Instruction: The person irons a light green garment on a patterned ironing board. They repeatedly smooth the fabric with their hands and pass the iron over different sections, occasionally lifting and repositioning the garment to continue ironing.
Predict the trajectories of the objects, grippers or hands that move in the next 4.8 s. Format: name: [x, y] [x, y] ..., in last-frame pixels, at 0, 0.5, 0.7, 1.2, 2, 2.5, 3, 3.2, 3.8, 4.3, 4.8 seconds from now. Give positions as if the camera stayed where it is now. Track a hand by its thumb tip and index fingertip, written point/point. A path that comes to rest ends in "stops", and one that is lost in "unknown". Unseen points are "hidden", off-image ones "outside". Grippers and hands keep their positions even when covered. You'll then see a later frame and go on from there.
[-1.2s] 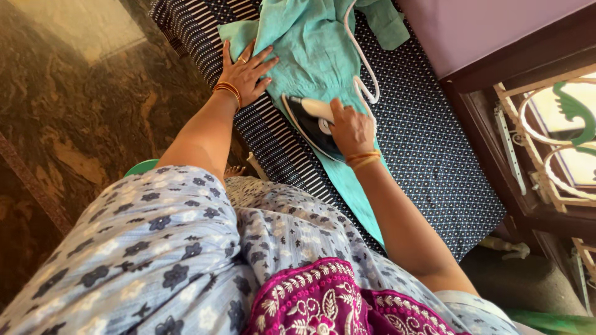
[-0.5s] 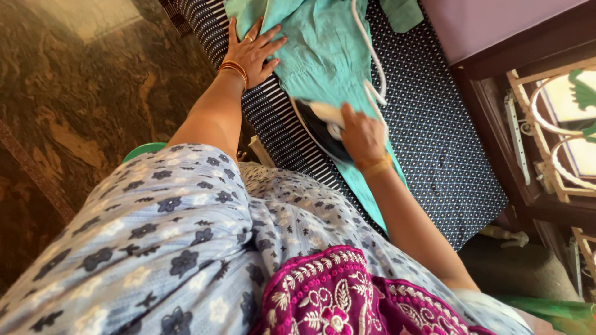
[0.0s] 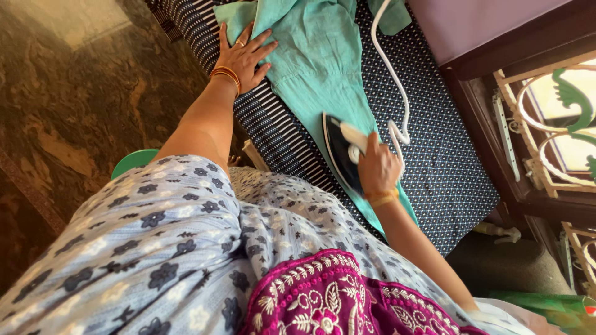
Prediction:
black and white clothes iron: [355, 154] [342, 113] [363, 110] [355, 120] [356, 89] [337, 101] [394, 103] [346, 118] [344, 145] [357, 186] [350, 132]
left hand: [267, 64]/[275, 42] [266, 65]/[275, 44] [266, 66]/[274, 45] [266, 64]/[274, 43] [260, 61]/[273, 44] [260, 63]/[273, 46] [259, 60]/[271, 44] [260, 59]/[269, 39] [265, 62]/[265, 35] stops
right hand: [365, 150]/[372, 140] [359, 101]/[360, 100] [380, 100]/[381, 100] [361, 114]/[370, 106] [364, 79]/[361, 72] [346, 95]/[343, 84] [402, 94]/[407, 88] [366, 106]/[367, 100] [358, 136]/[361, 128] [373, 179]/[374, 171] [369, 126]/[370, 124]

